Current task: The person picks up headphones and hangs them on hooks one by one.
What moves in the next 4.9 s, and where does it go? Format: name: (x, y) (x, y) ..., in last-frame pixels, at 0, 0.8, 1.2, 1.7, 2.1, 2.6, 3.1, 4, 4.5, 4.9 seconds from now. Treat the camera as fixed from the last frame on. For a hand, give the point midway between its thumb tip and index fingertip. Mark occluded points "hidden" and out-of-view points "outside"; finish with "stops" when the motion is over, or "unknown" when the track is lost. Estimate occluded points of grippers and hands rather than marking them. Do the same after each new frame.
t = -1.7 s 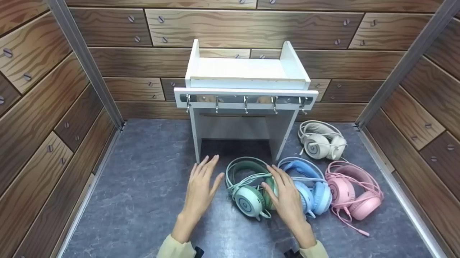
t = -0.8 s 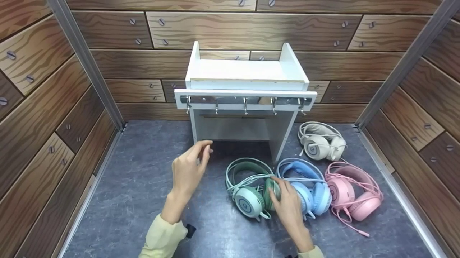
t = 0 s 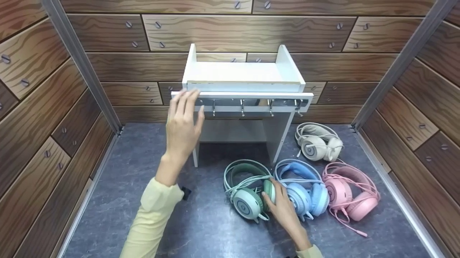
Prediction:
green headphones: (248, 190) (248, 190) (248, 189) (249, 190) (246, 190) (246, 190) (245, 191) (249, 185) (252, 181) (255, 179)
left hand: (209, 103) (220, 93) stops
right hand: (272, 187) (272, 186) (272, 188) (274, 187) (272, 189) (273, 190) (271, 193) (276, 192) (280, 192) (283, 191)

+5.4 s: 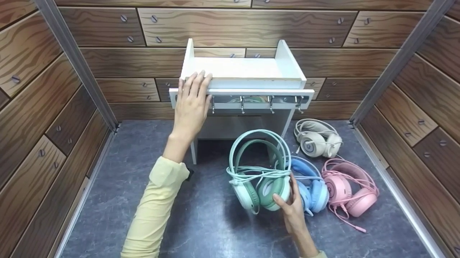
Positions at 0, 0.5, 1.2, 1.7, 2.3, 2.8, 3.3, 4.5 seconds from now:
green headphones: (260, 172) (268, 168) (279, 164) (286, 161) (294, 159) (299, 157) (300, 157) (299, 152)
right hand: (288, 185) (295, 182) (306, 180) (312, 179) (320, 178) (325, 176) (325, 175) (320, 171)

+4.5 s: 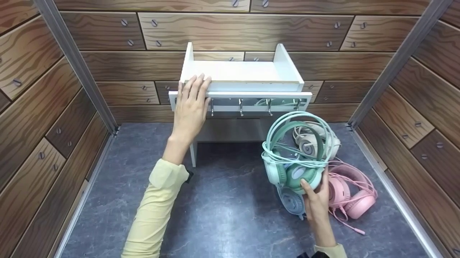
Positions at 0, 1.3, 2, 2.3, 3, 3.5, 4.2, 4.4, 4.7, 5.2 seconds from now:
green headphones: (298, 154) (298, 150) (296, 144) (293, 141) stops
blue headphones: (295, 200) (295, 200) (295, 200) (295, 200) (295, 200) (295, 200) (295, 200) (295, 200) (296, 190) (297, 192)
right hand: (319, 173) (318, 169) (315, 163) (312, 161) (317, 165) (324, 174) (325, 189) stops

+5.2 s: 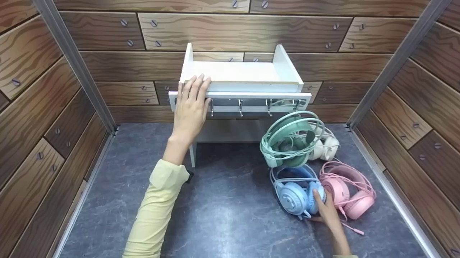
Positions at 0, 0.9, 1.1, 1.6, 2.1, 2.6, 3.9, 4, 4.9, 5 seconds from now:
blue headphones: (298, 191) (295, 191) (295, 191) (293, 193) (286, 195) (278, 195) (257, 197) (256, 197) (251, 196) (251, 195)
right hand: (323, 191) (320, 190) (319, 191) (317, 194) (312, 197) (304, 197) (285, 199) (284, 199) (279, 200) (279, 200)

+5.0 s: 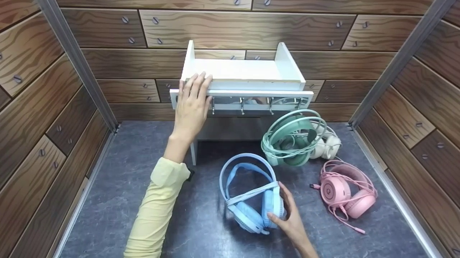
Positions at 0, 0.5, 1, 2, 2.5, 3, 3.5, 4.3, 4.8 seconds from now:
blue headphones: (252, 193) (255, 189) (256, 186) (265, 169) (271, 161) (273, 155) (268, 151) (264, 146) (263, 146)
right hand: (280, 199) (284, 198) (285, 197) (293, 185) (299, 180) (300, 174) (291, 173) (283, 167) (284, 169)

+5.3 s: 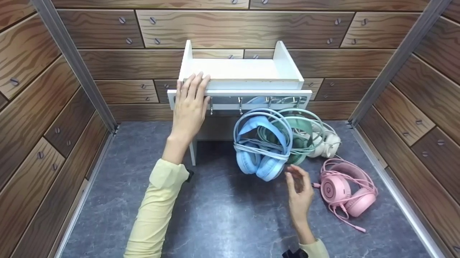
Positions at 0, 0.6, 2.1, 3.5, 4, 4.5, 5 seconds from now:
right hand: (295, 173) (316, 177) (375, 192) (367, 197) (365, 197) (370, 195) (371, 197)

